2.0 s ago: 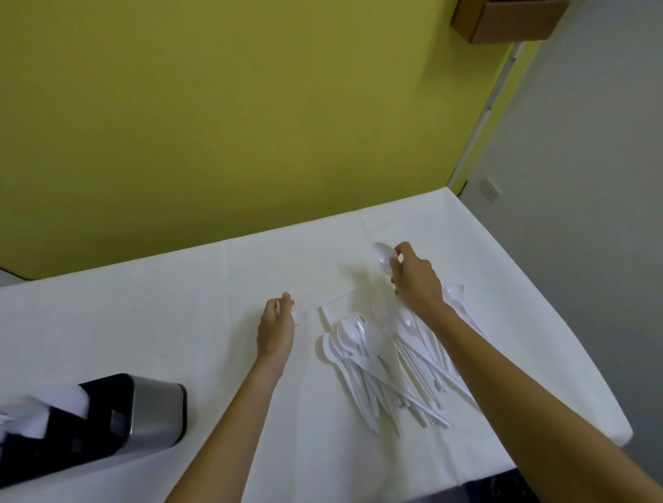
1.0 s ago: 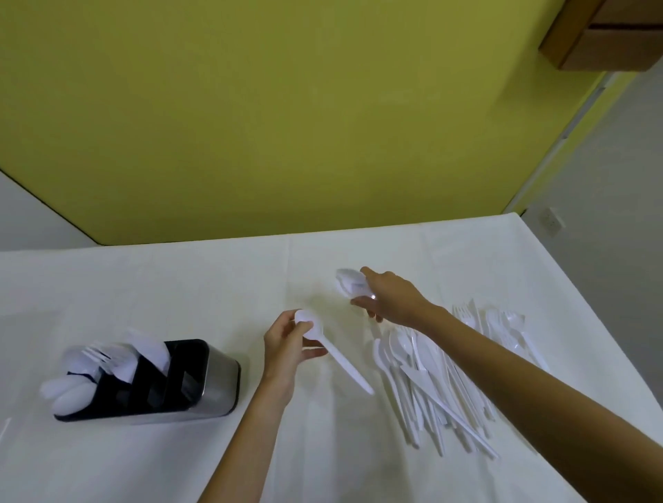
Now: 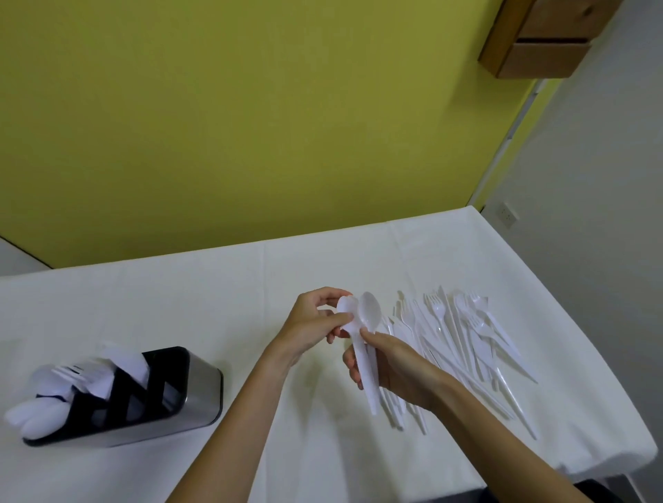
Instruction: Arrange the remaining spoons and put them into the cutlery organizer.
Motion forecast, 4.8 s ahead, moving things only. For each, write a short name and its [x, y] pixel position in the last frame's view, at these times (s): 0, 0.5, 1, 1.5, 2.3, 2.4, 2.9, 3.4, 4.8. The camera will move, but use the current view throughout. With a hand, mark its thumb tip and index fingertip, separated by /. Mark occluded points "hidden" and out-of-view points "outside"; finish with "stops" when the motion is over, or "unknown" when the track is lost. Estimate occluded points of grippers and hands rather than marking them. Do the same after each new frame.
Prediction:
bunch of white plastic spoons: [369, 338] [370, 340] [346, 326] [139, 341] [13, 398] [1, 413] [1, 413] hidden hidden
left hand: [347, 315]/[352, 297] [359, 308]/[359, 305] [333, 281]/[342, 272] outside outside/[57, 372] outside/[56, 372] outside/[47, 375] [55, 274]/[127, 255] [384, 328]/[366, 339]
right hand: [354, 328]/[337, 345] [351, 338]/[357, 355] [335, 337]/[336, 355] [115, 359]/[120, 370] [2, 384]/[33, 349] [11, 381]/[25, 334] outside/[41, 386] [243, 331]/[243, 296] [425, 338]/[421, 329]

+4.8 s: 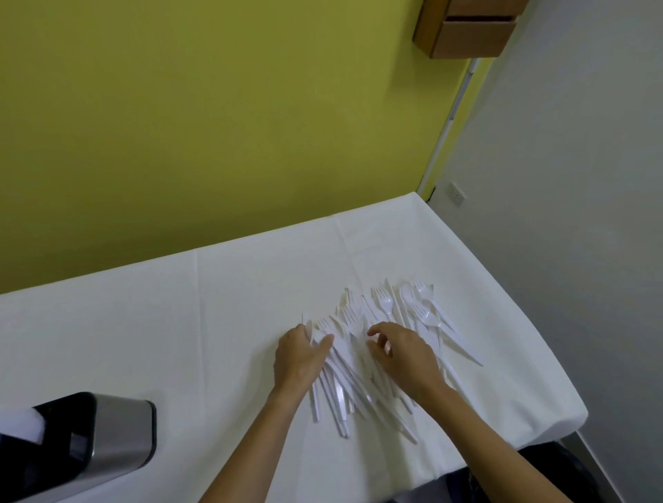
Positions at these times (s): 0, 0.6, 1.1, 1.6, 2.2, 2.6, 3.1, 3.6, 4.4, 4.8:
bunch of white plastic spoons: hidden hidden [332, 345] [344, 341] [340, 375] [337, 381] [347, 379] [352, 377] [355, 369] [364, 375]
white plastic spoon: hidden [299, 367] [274, 384] [273, 388] [304, 390] [300, 389] [301, 392] [325, 381] [315, 389] [326, 390]
left hand: [329, 332]/[311, 346] [289, 320]/[283, 321] [282, 323]/[272, 333] [290, 318]/[272, 341] [316, 322]/[303, 348] [315, 322]/[303, 351] [298, 325]/[303, 342] [310, 343]/[317, 349] [322, 339]/[319, 352] [339, 338]/[340, 334]
right hand: [371, 337]/[368, 327] [361, 344]/[354, 324] [315, 340]/[332, 353] [353, 347]/[354, 362] [324, 391]/[333, 390] [325, 399]/[330, 402] [348, 390]/[338, 399] [342, 379]/[326, 398] [343, 371]/[344, 391] [347, 366]/[327, 380]

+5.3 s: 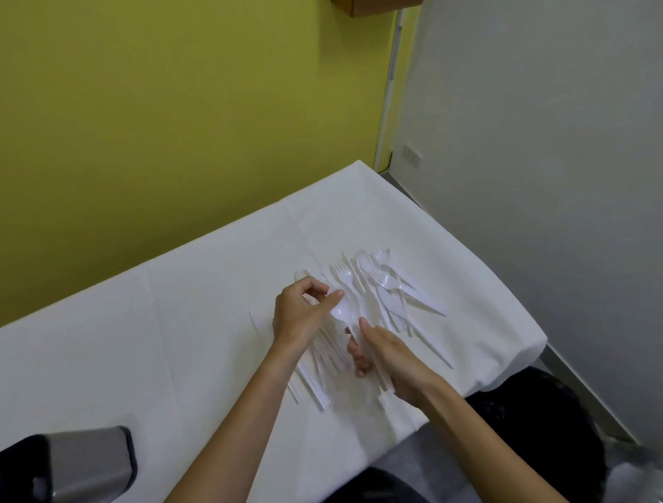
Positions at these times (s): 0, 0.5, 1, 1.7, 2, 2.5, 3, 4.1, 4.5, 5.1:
bunch of white plastic spoons: [359, 337] [426, 306] [434, 291] [386, 239] [385, 218] [364, 270] [353, 297] [301, 354] [305, 369] [302, 368]
white plastic spoon: hidden hidden [373, 257] [326, 255] [305, 279] [325, 308] [308, 332] hidden hidden hidden
left hand: [342, 288]/[331, 295] [372, 249]/[377, 247] [376, 256]/[376, 253] [305, 232]/[308, 232] [288, 248]/[290, 247] [314, 267]/[313, 269] [310, 292]/[311, 292] [281, 310]/[272, 321] [291, 316]/[293, 297] [289, 319]/[293, 302]
right hand: [355, 318]/[350, 345] [416, 303]/[415, 322] [425, 286]/[426, 305] [378, 243]/[387, 246] [379, 216]/[385, 221] [345, 268]/[356, 281] [329, 289]/[326, 309] [295, 333]/[276, 353] [284, 351]/[279, 372] [301, 348]/[286, 366]

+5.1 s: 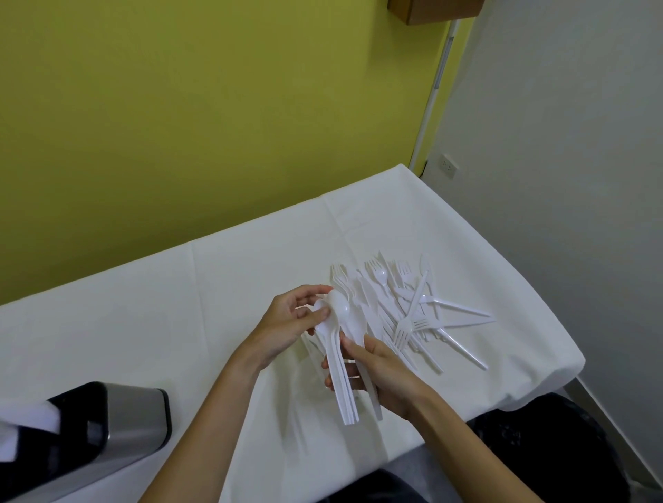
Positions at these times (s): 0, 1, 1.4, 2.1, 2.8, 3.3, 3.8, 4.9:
bunch of white plastic spoons: [338, 355] [340, 352] [349, 349] [469, 324] [452, 294] [372, 296] [289, 325] outside
white plastic spoon: hidden hidden hidden hidden [388, 255] [354, 294] hidden hidden
left hand: [329, 307]/[334, 291] [334, 306]/[331, 300] [343, 305]/[338, 297] [409, 270]/[397, 257] [372, 225]/[371, 227] [340, 254]/[337, 256] [263, 287]/[257, 278] outside
right hand: [340, 335]/[323, 350] [345, 325]/[319, 341] [324, 340]/[326, 349] [456, 323]/[460, 342] [439, 294]/[442, 312] [355, 280]/[342, 302] [268, 316]/[261, 333] outside

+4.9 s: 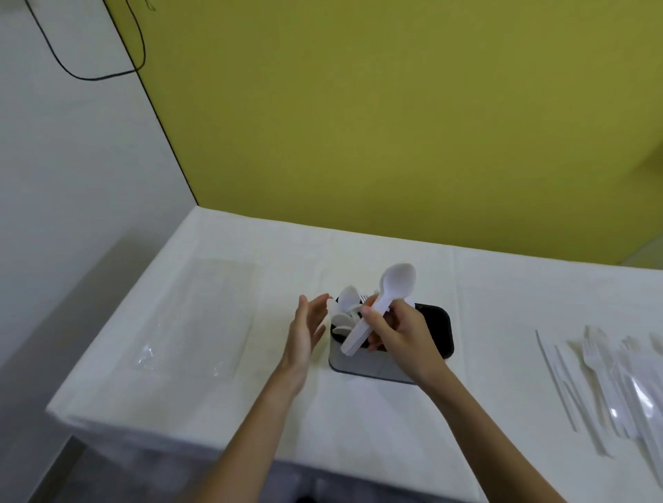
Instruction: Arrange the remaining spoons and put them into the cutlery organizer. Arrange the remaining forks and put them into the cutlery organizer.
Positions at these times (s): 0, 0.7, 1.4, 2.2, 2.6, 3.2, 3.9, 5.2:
bunch of white plastic spoons: [378, 308] [353, 325] stops
bunch of white plastic forks: hidden hidden [608, 382] [608, 382] [607, 388] [585, 358] [562, 349] [558, 316]
left hand: [304, 296]/[334, 296] [304, 297]/[344, 298] [304, 263]/[333, 255] [566, 330]/[566, 327] [604, 360]/[585, 339] [567, 330]/[560, 324] [550, 313]/[544, 317] [559, 277]/[556, 263]
right hand: [362, 308]/[363, 316] [348, 330]/[365, 301] [377, 341]/[391, 295] [661, 420]/[659, 402] [644, 398]/[642, 382] [603, 364]/[619, 366] [617, 342]/[624, 355] [537, 317]/[541, 336]

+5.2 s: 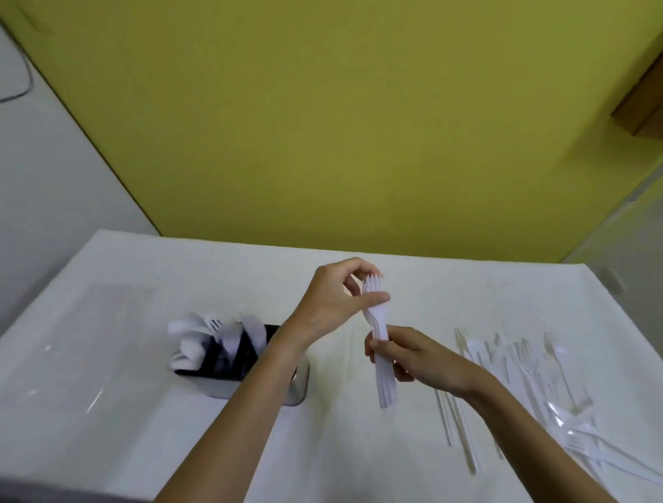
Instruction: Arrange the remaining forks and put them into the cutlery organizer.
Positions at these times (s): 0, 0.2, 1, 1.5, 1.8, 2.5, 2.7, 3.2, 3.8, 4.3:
bunch of white plastic forks: [380, 337] [311, 312] [206, 350] [207, 349] [207, 349] hidden hidden hidden hidden hidden
white plastic fork: [479, 385] [479, 385] [479, 385] [479, 385] [479, 385] [479, 385] [479, 385] [482, 396] [467, 388] [522, 362]
white plastic fork: hidden hidden hidden hidden hidden hidden hidden hidden [537, 364] [614, 387]
left hand: [387, 294]/[383, 281] [254, 248]/[259, 247] [174, 315]/[212, 325] [176, 316]/[217, 325] [176, 316]/[220, 326] [356, 278]/[367, 284] [431, 333]/[431, 341] [485, 347]/[465, 348] [459, 342]/[458, 346] [537, 359]/[527, 355]
right hand: [369, 338]/[371, 358] [302, 312]/[297, 331] [204, 359]/[217, 357] [215, 342]/[205, 312] [209, 343]/[224, 309] [402, 360]/[422, 329] [493, 404]/[493, 386] [576, 415]/[567, 403] [532, 355]/[534, 363] [607, 378]/[606, 378]

